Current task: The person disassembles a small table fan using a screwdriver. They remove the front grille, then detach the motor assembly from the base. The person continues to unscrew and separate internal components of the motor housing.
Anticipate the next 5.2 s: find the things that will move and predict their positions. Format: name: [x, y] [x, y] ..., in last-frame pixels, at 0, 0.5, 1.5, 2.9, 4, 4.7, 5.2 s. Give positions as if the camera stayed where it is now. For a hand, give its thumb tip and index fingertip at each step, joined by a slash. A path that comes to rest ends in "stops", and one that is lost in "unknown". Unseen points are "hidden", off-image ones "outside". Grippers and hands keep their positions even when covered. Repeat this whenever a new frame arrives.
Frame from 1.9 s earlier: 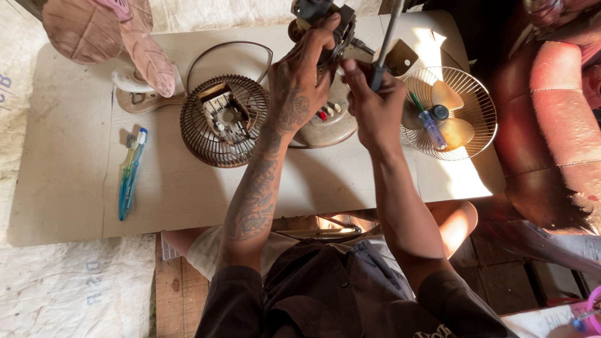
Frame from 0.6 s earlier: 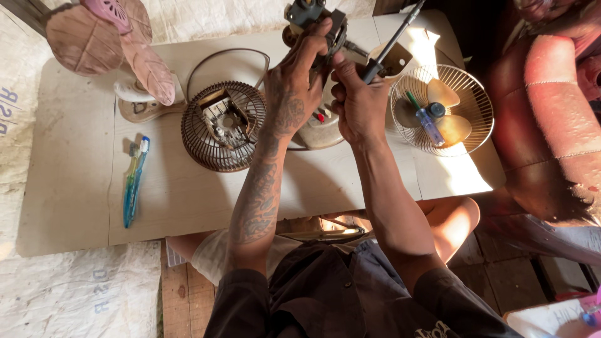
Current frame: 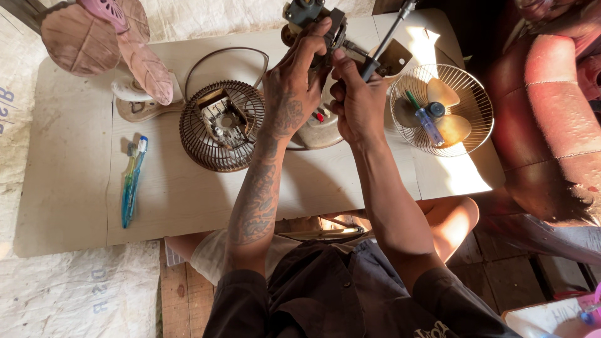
black-handled screwdriver: [380, 52] [386, 52] [411, 59] [373, 89] [373, 89] [385, 86] [381, 85]
cream and grey oscillation gearbox: [303, 10] [305, 10] [314, 9] [319, 5] [321, 5] [327, 3] hidden
left hand: [321, 65]/[320, 48] [325, 62]/[324, 46] [319, 61]/[336, 15] [350, 45]/[350, 16] [351, 49]/[350, 19] [335, 66]/[350, 25] [353, 25]/[352, 34]
right hand: [340, 54]/[336, 70] [344, 57]/[341, 68] [398, 70]/[390, 86] [386, 105]/[374, 94] [383, 100]/[375, 101] [389, 100]/[394, 82] [401, 94]/[384, 111]

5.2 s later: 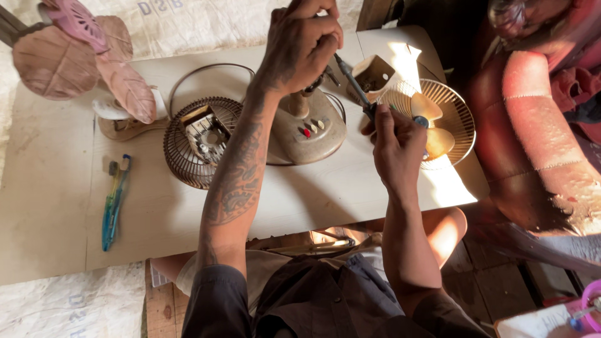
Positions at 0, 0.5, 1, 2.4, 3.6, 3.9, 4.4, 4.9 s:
black-handled screwdriver: [362, 97] [358, 93] [362, 98] [362, 96] [373, 132] [368, 150] [362, 139] [394, 109]
dark metal fan motor: [315, 52] [309, 66] [310, 67] [316, 49] [318, 89] [308, 102] [301, 95] [300, 90]
cream and grey oscillation gearbox: hidden hidden hidden [306, 17] [308, 55] [295, 68] [285, 63] [283, 60]
left hand: [333, 39]/[332, 48] [326, 37]/[332, 46] [333, 39]/[334, 52] [322, 86]/[279, 23] [343, 98]/[287, 45] [334, 112]/[273, 60] [327, 106]/[262, 57] [324, 101]/[258, 57]
right hand: [382, 105]/[366, 121] [372, 105]/[358, 111] [364, 113]/[372, 105] [381, 105]/[362, 116] [370, 150]/[380, 136] [390, 162]/[373, 147] [362, 153]/[365, 137] [360, 127]/[365, 128]

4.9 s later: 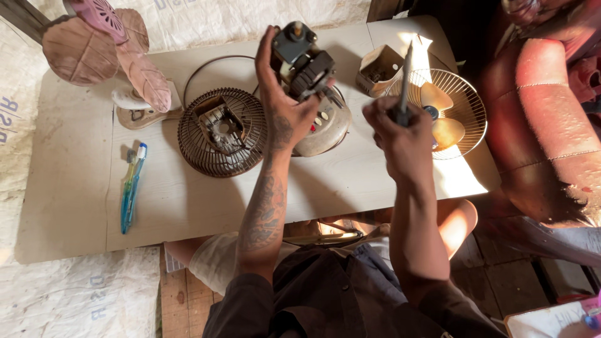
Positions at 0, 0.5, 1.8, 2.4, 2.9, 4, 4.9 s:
black-handled screwdriver: [405, 92] [388, 65] [398, 59] [370, 92] [360, 61] [351, 134] [340, 139]
dark metal fan motor: [310, 73] [328, 86] [298, 82] [317, 96] [335, 103] [311, 138] [309, 132]
cream and grey oscillation gearbox: [294, 42] [314, 54] [281, 51] [306, 62] [325, 80] [322, 146] [313, 152]
beige fan base with push buttons: [319, 125] [313, 126] [315, 125] [317, 129] [277, 117] [258, 96] hidden
left hand: [334, 85]/[269, 39] [342, 93]/[288, 48] [327, 95]/[260, 42] [343, 108]/[280, 55] [347, 111]/[298, 73] [306, 113]/[306, 103] [318, 165]/[305, 145]
right hand: [370, 110]/[374, 112] [360, 86]/[357, 88] [387, 72]/[394, 72] [387, 121]/[367, 101] [308, 113]/[343, 62] [324, 153]/[336, 145] [320, 160]/[325, 147]

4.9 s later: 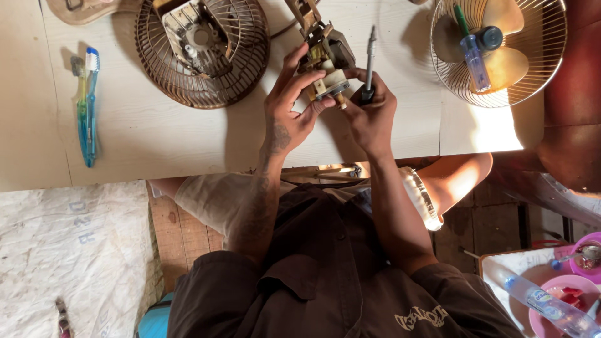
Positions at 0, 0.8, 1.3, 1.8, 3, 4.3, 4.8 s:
cream and grey oscillation gearbox: [330, 83] [301, 82] [299, 86] [299, 90] [285, 82] [285, 90] [288, 87]
left hand: [334, 103]/[321, 74] [303, 94]/[284, 70] [285, 101]/[284, 83] [290, 104]/[286, 87] [285, 97]/[269, 79] [285, 108]/[268, 89] [288, 102]/[268, 90]
right hand: [337, 94]/[346, 76] [338, 78]/[349, 55] stops

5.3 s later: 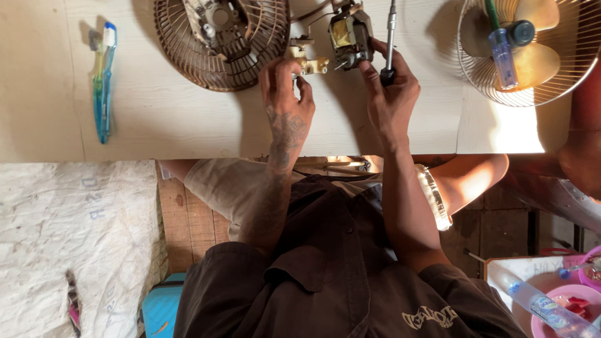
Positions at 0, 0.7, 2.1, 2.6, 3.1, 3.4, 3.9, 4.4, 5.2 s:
black-handled screwdriver: [390, 45] [377, 47] outside outside outside outside outside outside outside
dark metal fan motor: [349, 36] [349, 37] outside outside outside outside outside outside outside
cream and grey oscillation gearbox: [307, 64] [302, 56] [401, 58] stops
beige fan base with push buttons: hidden hidden outside [388, 37] [372, 43] [379, 49] stops
left hand: [303, 77]/[300, 66] [332, 73]/[331, 62] outside outside outside outside outside outside outside
right hand: [363, 63]/[374, 43] [357, 74]/[367, 54] outside outside outside outside outside outside outside

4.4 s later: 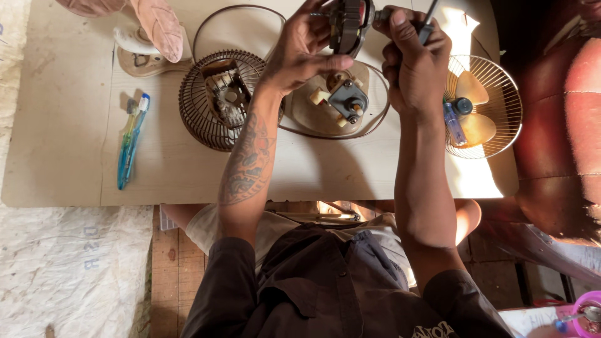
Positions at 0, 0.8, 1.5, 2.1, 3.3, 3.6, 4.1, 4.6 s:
black-handled screwdriver: [427, 21] [398, 43] [384, 33] [392, 31] [380, 2] outside [378, 0] [379, 2]
dark metal fan motor: [350, 21] [352, 23] [361, 27] [363, 23] [373, 37] [373, 37] [371, 35] [366, 32]
small metal motor end bracket: hidden hidden hidden hidden [351, 42] [352, 46] [349, 45] [316, 55]
left hand: [348, 67]/outside [323, 35]/outside [343, 20]/[361, 11] [352, 30]/[358, 6] [367, 79]/[358, 25] [374, 83]/[351, 11] [367, 74]/[351, 10] [335, 63]/[321, 33]
right hand: [399, 15]/[390, 23] [341, 58]/[379, 14] [332, 56]/[375, 10] [344, 68]/[373, 16] [368, 79]/[370, 44] [369, 77]/[373, 45] [369, 71]/[377, 47] [363, 69]/[370, 51]

